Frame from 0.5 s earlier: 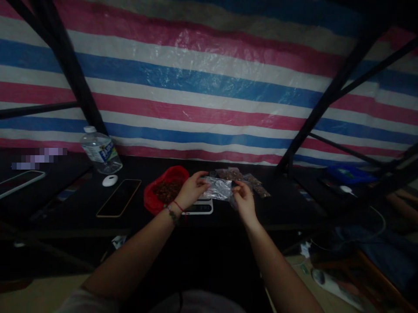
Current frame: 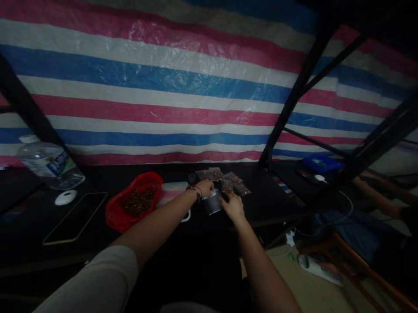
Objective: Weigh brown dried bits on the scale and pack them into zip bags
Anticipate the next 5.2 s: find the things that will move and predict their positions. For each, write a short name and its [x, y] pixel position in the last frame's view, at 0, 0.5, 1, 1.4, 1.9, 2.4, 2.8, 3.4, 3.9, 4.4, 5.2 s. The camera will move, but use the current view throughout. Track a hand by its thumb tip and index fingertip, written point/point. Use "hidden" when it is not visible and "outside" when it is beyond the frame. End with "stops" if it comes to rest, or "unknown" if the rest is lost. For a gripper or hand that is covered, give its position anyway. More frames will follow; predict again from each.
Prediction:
stack of empty zip bags: [213, 206] [215, 201] [216, 196] [215, 199] [210, 202] [207, 203] stops
zip bag of brown bits: [227, 186] [227, 186] [227, 186] [227, 186] [228, 183] [175, 197] [164, 218] [164, 232] [163, 235] [168, 226] [148, 212]
left hand: [211, 196]/[213, 192] [213, 193]/[212, 192] [208, 199]/[212, 189] [210, 195]/[210, 190] [199, 201]/[201, 194] [160, 204]/[161, 208] [155, 213]/[153, 223] [162, 225]/[160, 235] [162, 230]/[161, 238] [158, 238]/[154, 245] [122, 205]/[124, 207]
right hand: [222, 198]/[224, 193] [222, 199]/[220, 194] [220, 201]/[219, 190] [223, 195]/[227, 189] [226, 183]/[224, 184] [182, 186]/[184, 187] [165, 212]/[166, 208] [162, 227]/[159, 231] [162, 231]/[159, 240] [176, 225]/[179, 233] [153, 217]/[156, 210]

